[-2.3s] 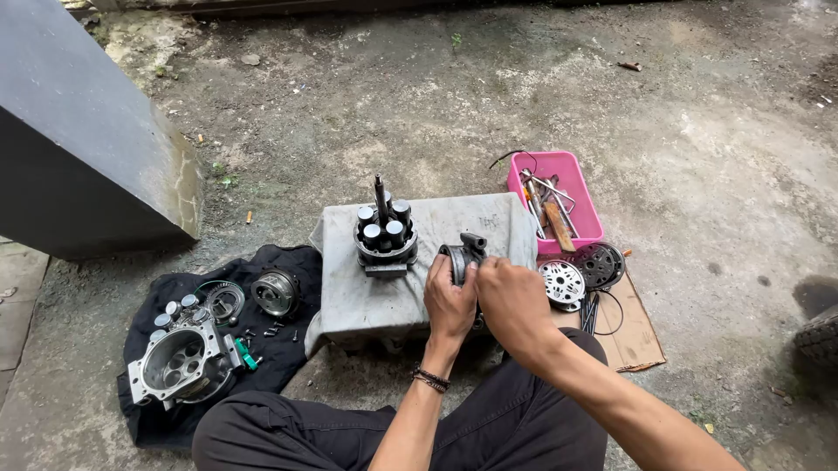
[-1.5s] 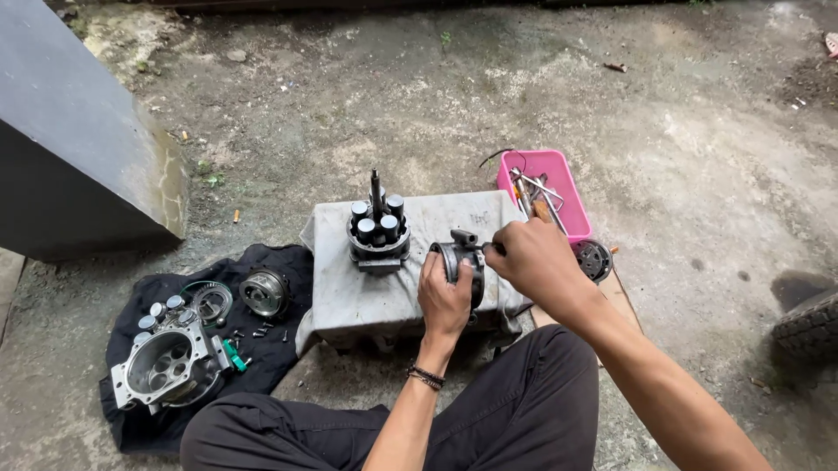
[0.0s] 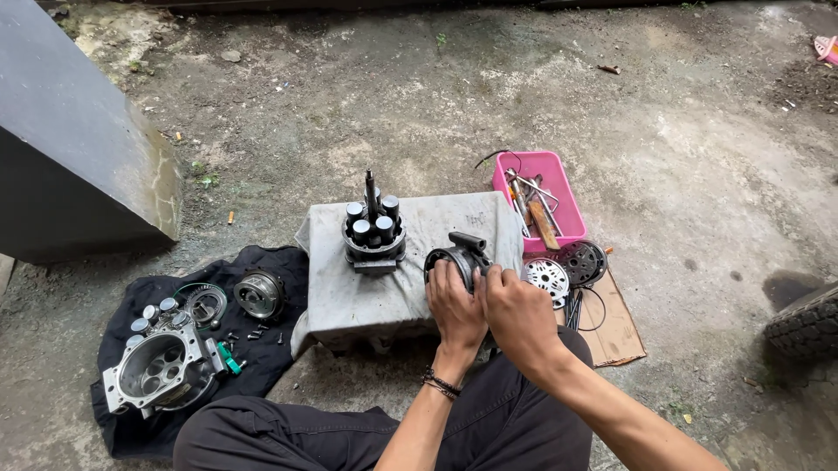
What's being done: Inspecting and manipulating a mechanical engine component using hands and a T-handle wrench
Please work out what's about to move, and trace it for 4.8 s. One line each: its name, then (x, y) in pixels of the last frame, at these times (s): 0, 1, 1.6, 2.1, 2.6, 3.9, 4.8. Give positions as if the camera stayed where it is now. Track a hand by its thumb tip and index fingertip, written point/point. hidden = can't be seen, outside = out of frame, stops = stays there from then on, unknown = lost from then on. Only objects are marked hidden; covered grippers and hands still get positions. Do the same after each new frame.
round metal cylinder block with bores: (457, 264) (454, 264) (447, 268) (452, 268) (451, 266) (451, 260) (446, 247)
dark-handled screwdriver-like tool: (483, 264) (481, 268) (482, 276) (489, 272) (489, 276) (534, 293) (502, 281)
left hand: (476, 269)/(465, 275) (472, 272)/(459, 277) (458, 274)/(452, 278) (466, 273)/(447, 270) (466, 269)/(453, 275) (476, 288)/(471, 278) (441, 285)/(449, 264)
right hand: (484, 280)/(496, 268) (483, 283)/(491, 268) (484, 284)/(488, 274) (484, 275)/(484, 269) (486, 282)/(493, 271) (535, 305)/(539, 281) (501, 285)/(495, 276)

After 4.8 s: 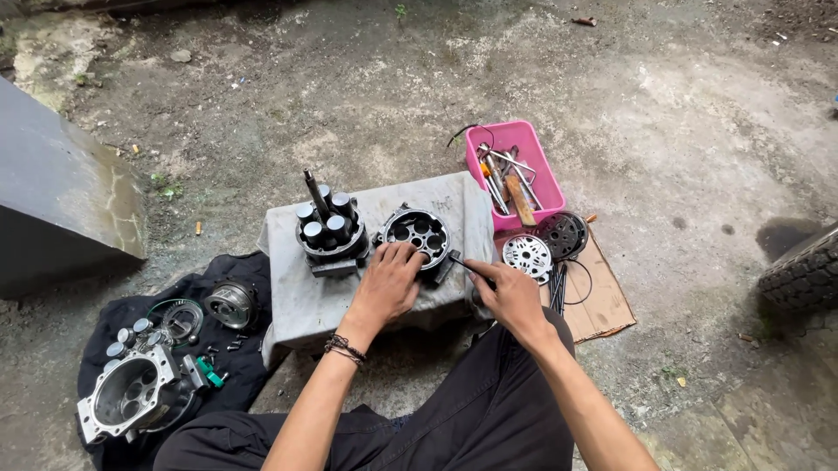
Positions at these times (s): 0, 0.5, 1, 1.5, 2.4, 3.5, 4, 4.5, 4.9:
dark-handled screwdriver-like tool: (475, 272) (453, 296) (468, 284) (470, 280) (477, 278) (477, 267) (473, 278) (483, 274) (480, 277)
right hand: (474, 276)/(468, 267) (454, 306)/(449, 294) (467, 294)/(460, 280) (469, 285)/(463, 273) (472, 283)/(465, 271) (478, 275)/(473, 267) (470, 285)/(465, 274) (481, 280)/(474, 266) (475, 284)/(468, 269)

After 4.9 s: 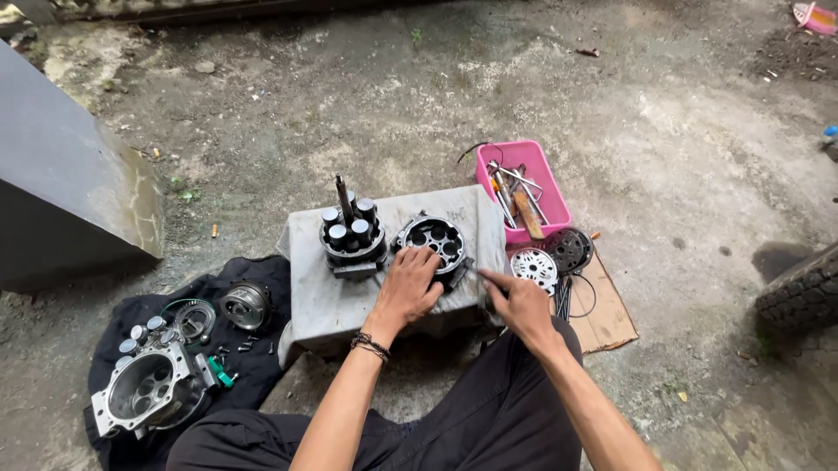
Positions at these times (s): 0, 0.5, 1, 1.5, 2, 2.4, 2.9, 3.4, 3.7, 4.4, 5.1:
dark-handled screwdriver-like tool: (492, 281) (486, 280) (484, 283) (478, 295) (491, 285) (481, 289) (496, 271) (485, 274) (483, 285) (483, 278) (478, 289)
right hand: (488, 288)/(481, 274) (486, 289)/(480, 275) (484, 290)/(477, 277) (475, 299)/(468, 288) (480, 291)/(475, 281) (477, 294)/(473, 284) (496, 281)/(491, 271) (481, 279)/(476, 270) (480, 289)/(476, 282) (481, 284)/(475, 276) (476, 293)/(471, 284)

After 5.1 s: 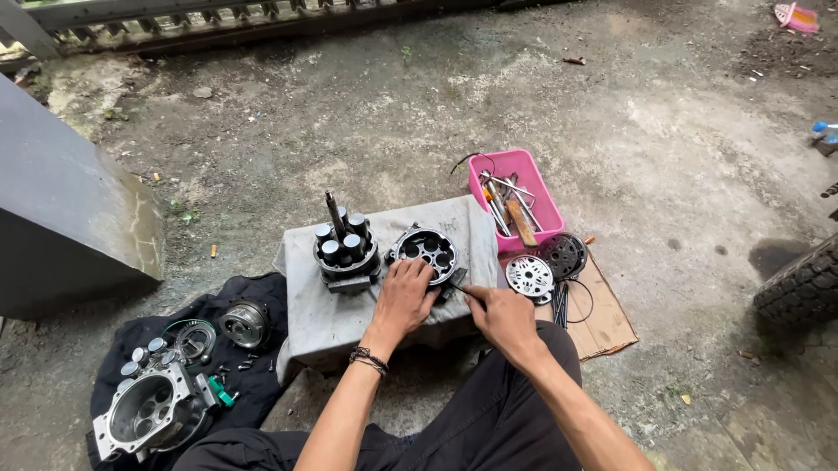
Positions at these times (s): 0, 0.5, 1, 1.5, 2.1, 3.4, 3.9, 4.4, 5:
round metal cylinder block with bores: (424, 259) (425, 260) (422, 260) (424, 260) (434, 255) (427, 285) (424, 285) (422, 282) (403, 282)
dark-handled screwdriver-like tool: (471, 296) (466, 298) (466, 300) (474, 313) (500, 311) (491, 301) (493, 307) (502, 313) (480, 283)
left hand: (439, 293)/(430, 279) (439, 293)/(429, 280) (440, 288)/(426, 283) (435, 286)/(427, 285) (440, 243)/(426, 256) (465, 285)/(446, 299) (460, 286)/(441, 302) (439, 271)/(425, 294) (392, 273)/(397, 295)
right hand: (469, 300)/(465, 292) (464, 304)/(460, 295) (465, 306)/(461, 297) (473, 318)/(469, 310) (497, 316)/(490, 300) (492, 310)/(484, 304) (495, 316)/(483, 308) (507, 325)/(496, 309) (476, 304)/(473, 269)

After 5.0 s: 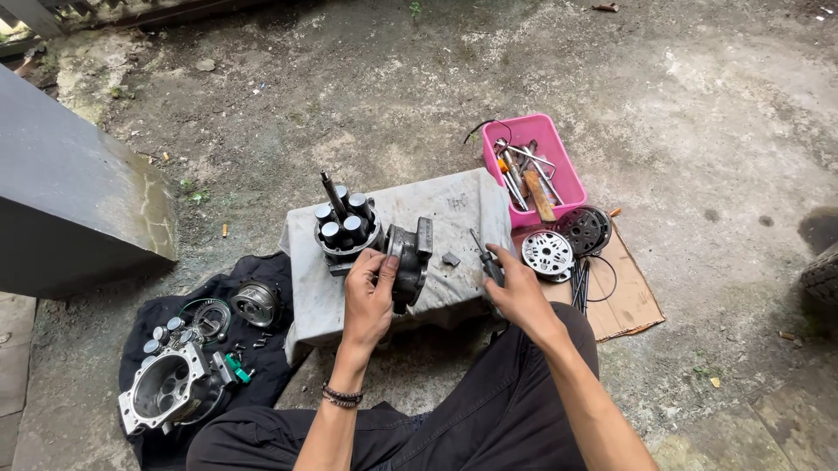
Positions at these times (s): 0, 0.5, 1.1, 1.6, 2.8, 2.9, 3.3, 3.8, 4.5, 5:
round metal cylinder block with bores: (407, 264) (411, 271) (428, 295) (443, 307) (460, 312) (463, 316) (452, 314) (473, 293) (464, 298) (459, 301)
dark-handled screwdriver-like tool: (490, 263) (462, 265) hidden hidden (439, 250) stops
left hand: (395, 255)/(401, 277) (377, 262)/(398, 278) (365, 268)/(394, 259) (403, 301)/(435, 312) (437, 348)/(440, 311) (429, 349)/(435, 320) (431, 341)/(431, 296) (388, 328)/(384, 320) (476, 333)/(453, 262) (469, 343)/(443, 285)
right hand: (486, 285)/(485, 247) (464, 282)/(463, 249) (495, 280)/(467, 259) (480, 285)/(451, 286) (501, 294)/(478, 296) (501, 297)/(485, 269) (486, 309)/(491, 262) (509, 278)/(481, 264) (503, 278)/(474, 274) (496, 282)/(468, 272)

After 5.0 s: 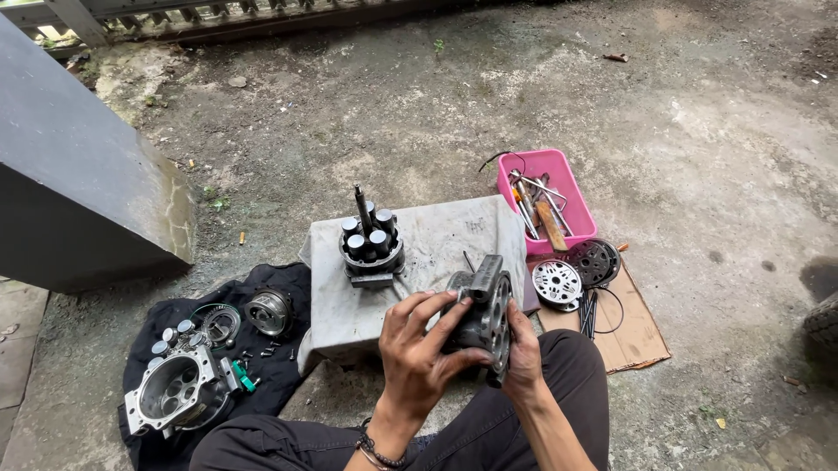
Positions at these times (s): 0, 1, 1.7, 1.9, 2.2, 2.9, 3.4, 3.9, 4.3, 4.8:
round metal cylinder block with bores: (481, 318) (440, 314) (454, 312) (455, 304) (452, 284) (447, 287) (446, 292) stops
left hand: (492, 357)/(469, 300) (417, 305)/(414, 282) (404, 317)/(408, 293) (396, 325)/(401, 302) (353, 258)/(337, 242) (375, 240)/(376, 242) (388, 261)/(362, 218) (384, 246)/(381, 248) (377, 245)/(377, 255) (379, 245)/(377, 255)
right hand: (514, 303)/(487, 292) (456, 315)/(459, 295) (483, 309)/(482, 305) (482, 307)/(483, 300) (473, 289)/(478, 288) (463, 292)/(473, 288) (463, 297)/(473, 292) (458, 295)/(470, 290) stops

